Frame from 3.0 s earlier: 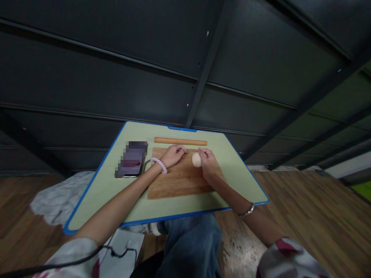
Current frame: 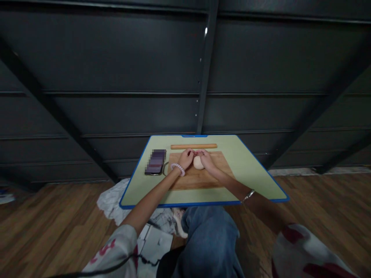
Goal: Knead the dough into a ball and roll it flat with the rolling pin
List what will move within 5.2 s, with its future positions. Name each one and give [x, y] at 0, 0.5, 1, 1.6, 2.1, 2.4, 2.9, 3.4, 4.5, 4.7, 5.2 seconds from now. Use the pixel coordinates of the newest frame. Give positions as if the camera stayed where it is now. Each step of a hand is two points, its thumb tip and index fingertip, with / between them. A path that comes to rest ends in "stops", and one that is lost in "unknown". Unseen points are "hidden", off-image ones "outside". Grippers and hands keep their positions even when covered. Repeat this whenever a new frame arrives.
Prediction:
wooden rolling pin: [194, 146] [194, 146] [194, 146] [194, 146] [196, 146] [195, 146] [198, 147] [198, 155] [198, 161] stops
left hand: [194, 152]/[197, 154] [205, 153]/[203, 150] [201, 153]/[199, 150] [179, 149]/[181, 151] [188, 147]/[187, 145] [189, 147]/[187, 146] [192, 149]/[188, 146] [195, 158]/[187, 157] [193, 163]/[189, 162] [193, 166]/[189, 164] [188, 166]/[187, 164]

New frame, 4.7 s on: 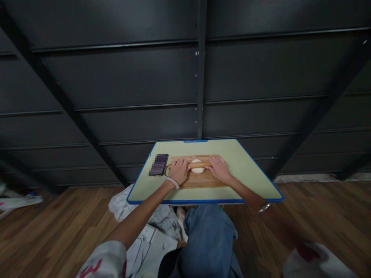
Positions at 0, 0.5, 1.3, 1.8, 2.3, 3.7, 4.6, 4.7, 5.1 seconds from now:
left hand: [190, 167]/[187, 166] [186, 167]/[185, 166] [190, 166]/[188, 165] [195, 174]/[191, 162] [191, 162]/[191, 159] [190, 162]/[189, 158] [189, 170]/[187, 166] [189, 170]/[187, 167] [185, 175]/[188, 171]
right hand: [205, 166]/[207, 163] [206, 165]/[206, 162] [205, 164]/[205, 163] [206, 167]/[202, 159] [204, 158]/[202, 156] [206, 160]/[203, 155] [207, 170]/[207, 164] [207, 170]/[206, 164] [210, 172]/[208, 169]

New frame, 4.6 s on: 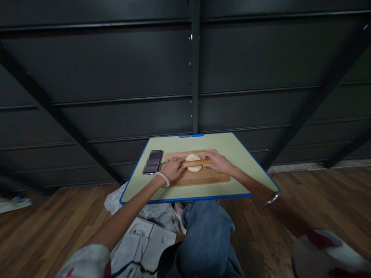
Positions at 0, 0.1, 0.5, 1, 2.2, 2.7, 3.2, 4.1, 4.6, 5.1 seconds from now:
left hand: [185, 166]/[183, 163] [185, 167]/[183, 164] [181, 172]/[184, 168] [188, 168]/[184, 158] [183, 150]/[182, 145] [184, 157]/[182, 151] [184, 168]/[182, 158] [189, 163]/[181, 155] [186, 153]/[183, 153] [182, 149]/[181, 152]
right hand: [204, 166]/[203, 159] [204, 166]/[203, 160] [207, 168]/[204, 165] [203, 166]/[202, 156] [198, 147]/[200, 146] [204, 155]/[202, 150] [206, 167]/[202, 158] [201, 159]/[199, 154] [198, 151]/[198, 149] unknown

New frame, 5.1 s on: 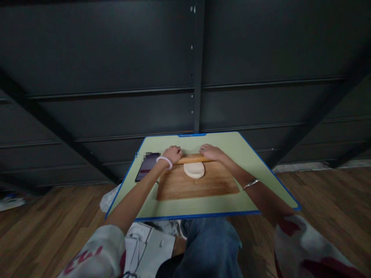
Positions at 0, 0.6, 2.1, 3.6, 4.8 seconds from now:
wooden rolling pin: [192, 159] [193, 164] [195, 177] [198, 160] [194, 174]
left hand: [182, 151]/[180, 154] [182, 159]/[183, 155] [180, 179]/[184, 171] [189, 153]/[190, 147] [186, 186]/[184, 171]

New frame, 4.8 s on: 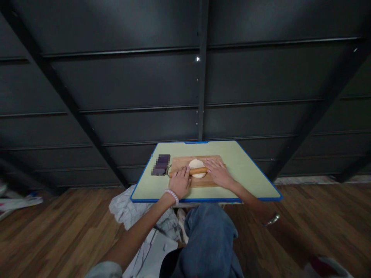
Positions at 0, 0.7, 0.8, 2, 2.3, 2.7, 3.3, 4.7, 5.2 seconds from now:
wooden rolling pin: [197, 171] [197, 169] [196, 169] [192, 164] [194, 167] [196, 169] [198, 174] [202, 168] [205, 165]
left hand: [191, 179]/[190, 168] [195, 174]/[188, 167] [194, 172]/[187, 167] [189, 165]/[182, 159] [191, 168]/[185, 163] [191, 173]/[189, 164] [190, 177]/[194, 172] [203, 164]/[206, 160] [209, 163]/[210, 159]
right hand: [209, 170]/[203, 164] [201, 164]/[196, 158] [199, 163]/[195, 158] [191, 155]/[189, 153] [196, 157]/[194, 154] [202, 163]/[200, 157] [208, 177]/[208, 172] [207, 177]/[213, 167] [212, 169]/[212, 164]

